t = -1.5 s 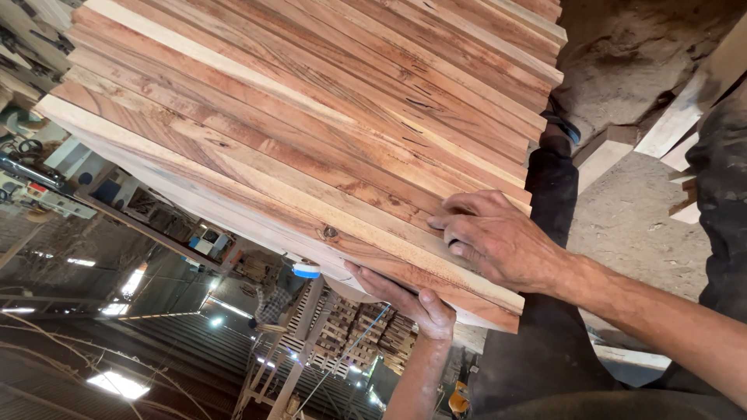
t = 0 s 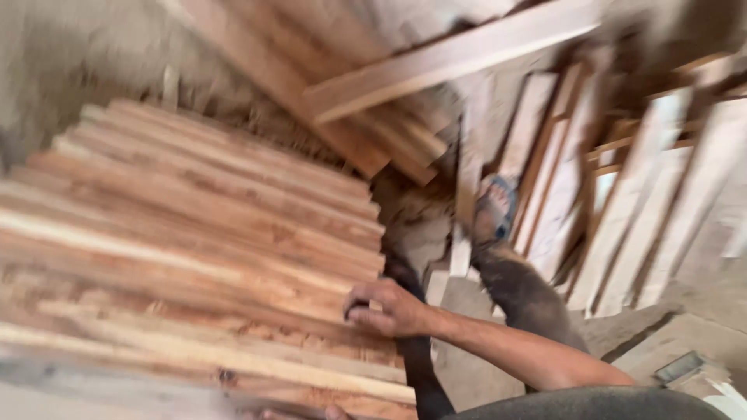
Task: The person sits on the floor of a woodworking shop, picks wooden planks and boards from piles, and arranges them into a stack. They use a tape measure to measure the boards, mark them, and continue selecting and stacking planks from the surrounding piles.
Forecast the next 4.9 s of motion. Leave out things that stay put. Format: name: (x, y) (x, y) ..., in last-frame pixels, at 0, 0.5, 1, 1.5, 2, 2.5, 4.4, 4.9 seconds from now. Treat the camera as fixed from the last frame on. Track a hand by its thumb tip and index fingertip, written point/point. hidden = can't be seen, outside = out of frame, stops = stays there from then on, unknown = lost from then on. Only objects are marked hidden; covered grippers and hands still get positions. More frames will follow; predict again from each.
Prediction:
narrow wooden plank with pale edge: (455, 58) (455, 58) (446, 60) (499, 193) outside outside hidden hidden
wide straight-grained wooden plank: hidden hidden (312, 6) (312, 6) (312, 6) (312, 6) (312, 6) outside
right hand: (352, 316)/(350, 313) (421, 177)/(424, 171) (439, 70)/(437, 42) (536, 182)/(523, 121) (427, 403)/(373, 366) outside (404, 135)/(399, 117) outside

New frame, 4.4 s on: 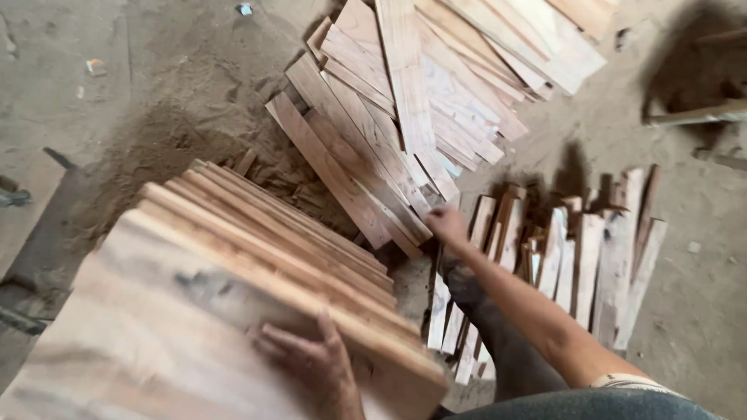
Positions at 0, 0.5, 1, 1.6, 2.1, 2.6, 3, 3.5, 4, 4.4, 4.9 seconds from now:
wide straight-grained wooden plank: (404, 64) (411, 93) (442, 97) (489, 418) outside outside outside outside outside outside outside
right hand: (426, 216)/(422, 206) (410, 90)/(414, 90) (459, 136)/(454, 135) (536, 409)/(540, 374) outside outside outside outside outside outside outside

